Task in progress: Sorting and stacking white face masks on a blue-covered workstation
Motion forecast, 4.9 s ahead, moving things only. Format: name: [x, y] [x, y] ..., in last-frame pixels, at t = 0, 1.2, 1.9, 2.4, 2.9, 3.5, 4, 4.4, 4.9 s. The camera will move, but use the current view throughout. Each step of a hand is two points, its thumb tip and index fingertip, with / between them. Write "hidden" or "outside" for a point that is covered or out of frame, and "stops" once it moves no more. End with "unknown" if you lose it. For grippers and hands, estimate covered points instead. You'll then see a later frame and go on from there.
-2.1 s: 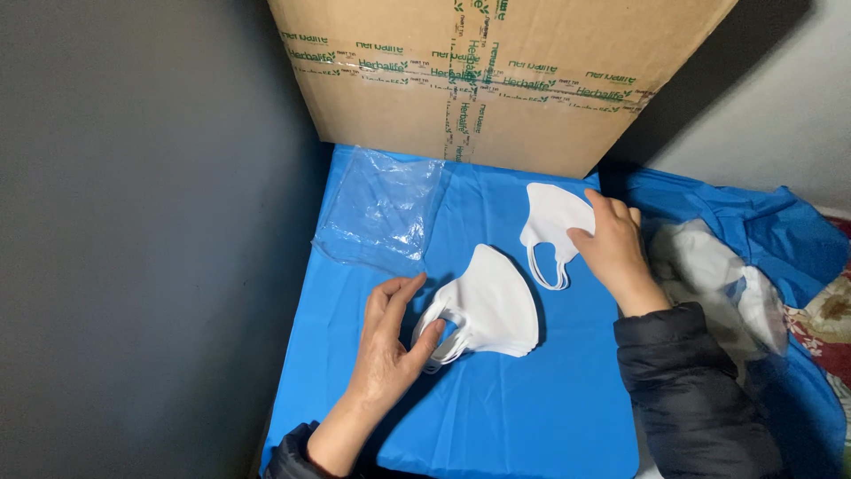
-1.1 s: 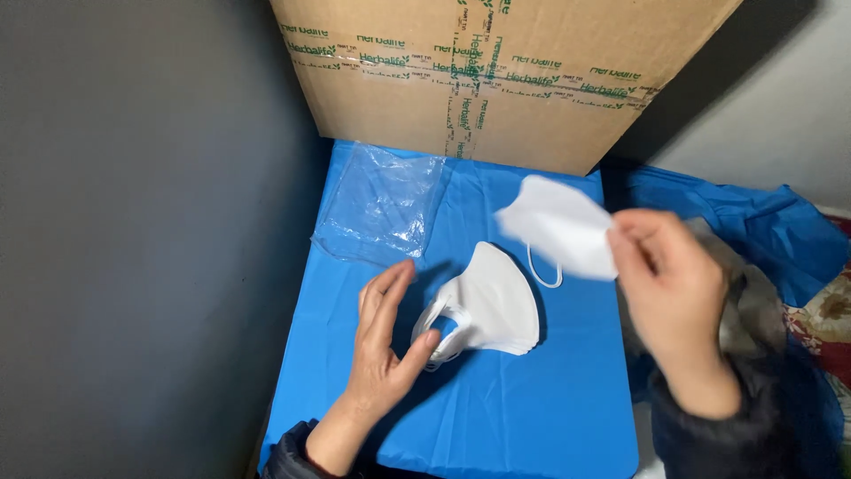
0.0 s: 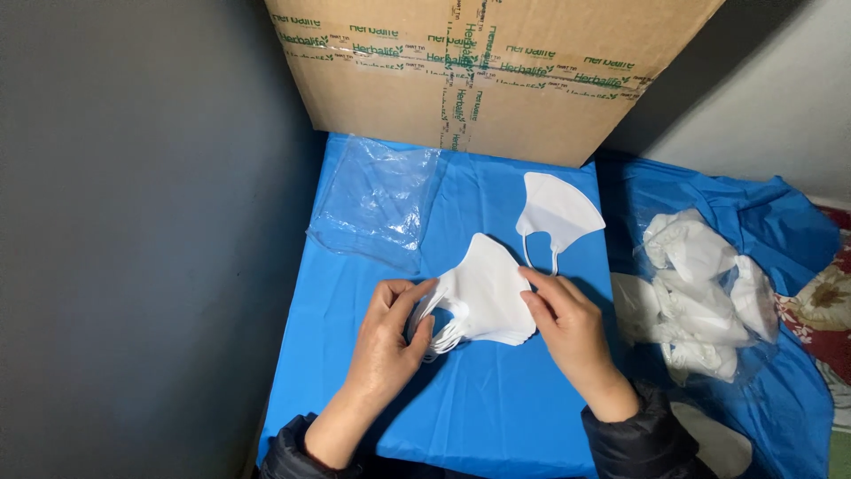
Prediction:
white face mask: [560, 210] [570, 185] [496, 281] [493, 287] hidden hidden hidden hidden hidden
stack of white face masks: [485, 301] [485, 301] [485, 301] [485, 301] [498, 303] [505, 302] [538, 347] [507, 379] [503, 397]
left hand: [428, 319]/[432, 281] [431, 319]/[419, 272] [427, 314]/[420, 277] [436, 312]/[421, 269] [488, 284]/[445, 266] [494, 302]/[456, 271] [483, 354]/[495, 292] [492, 388]/[469, 331] [468, 393]/[474, 351]
right hand: [527, 295]/[522, 272] [605, 189]/[599, 184] [537, 296]/[540, 254] [525, 297]/[539, 259] [509, 302]/[529, 266] [513, 302]/[534, 263] [519, 355]/[542, 288] [502, 394]/[516, 333] [512, 416]/[507, 357]

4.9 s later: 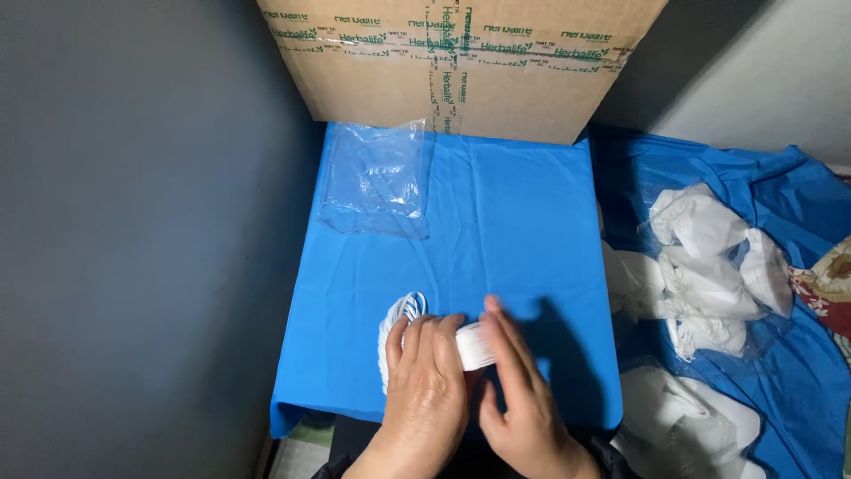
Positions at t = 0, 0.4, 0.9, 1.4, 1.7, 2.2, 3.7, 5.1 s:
stack of white face masks: [468, 346] [469, 346] [469, 344] [463, 344] [445, 340] [461, 334] [463, 335] [464, 318]
clear plastic bag: [376, 178] [376, 178] [376, 178] [376, 178] [376, 178] [376, 178] [384, 179] [453, 222]
left hand: [454, 355]/[459, 316] [461, 351]/[464, 324] [461, 349]/[459, 328] [457, 353]/[452, 330] [444, 360]/[430, 327] [430, 386]/[415, 300] [373, 212]/[371, 176] [442, 267]/[443, 265]
right hand: [496, 375]/[487, 319] [484, 374]/[486, 308] [488, 366]/[492, 304] [483, 384]/[487, 311] [526, 354]/[529, 288] [482, 338]/[476, 300] [479, 328]/[472, 310] [476, 310]/[464, 289]

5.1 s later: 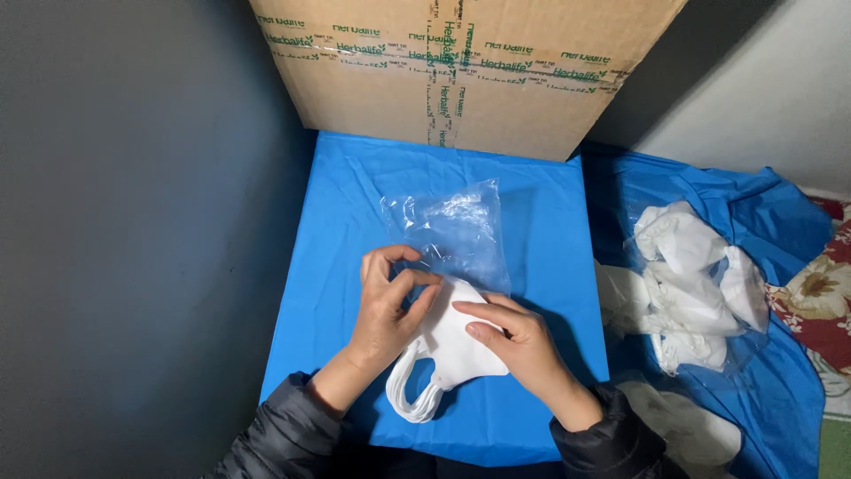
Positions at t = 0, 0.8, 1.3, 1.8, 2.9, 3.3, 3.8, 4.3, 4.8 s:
stack of white face masks: [460, 339] [459, 328] [443, 314] [451, 287] [427, 223] [425, 226] [435, 238] stops
clear plastic bag: [449, 239] [454, 242] [448, 244] [449, 243] [424, 238] [424, 239] [435, 249] [441, 253] [441, 253]
left hand: [437, 285]/[438, 283] [440, 306]/[431, 277] [430, 295]/[422, 276] [412, 292]/[413, 277] [405, 307]/[388, 249] [406, 297]/[393, 247] [421, 306]/[426, 298] [412, 305]/[396, 262] [402, 287]/[396, 273]
right hand: [470, 329]/[458, 307] [473, 325]/[462, 296] [489, 328]/[457, 294] [483, 289]/[456, 272] [440, 259]/[407, 229] [436, 269]/[408, 232] [451, 304]/[439, 255] [455, 304]/[446, 257] [445, 354]/[439, 317]

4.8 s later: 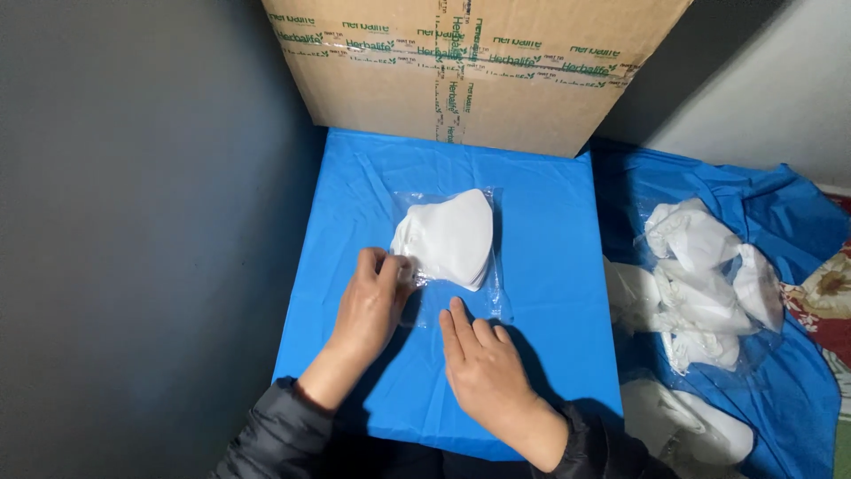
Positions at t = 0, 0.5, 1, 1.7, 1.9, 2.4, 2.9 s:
stack of white face masks: [449, 238] [455, 241] [454, 240] [457, 242] [455, 257] [588, 339] [717, 473]
clear plastic bag: [449, 251] [455, 253] [454, 246] [456, 243] [454, 257] [582, 341] [712, 477]
left hand: [407, 282]/[401, 268] [415, 287]/[430, 268] [432, 341]/[422, 291] [424, 271]/[389, 229] [441, 289]/[438, 281] [503, 396]/[490, 327] [423, 363]/[414, 323]
right hand: [450, 349]/[444, 312] [493, 335]/[471, 310] [501, 292]/[499, 292] [500, 272]/[499, 278] [505, 277]/[503, 280] [617, 389]/[609, 379] outside/[782, 466]

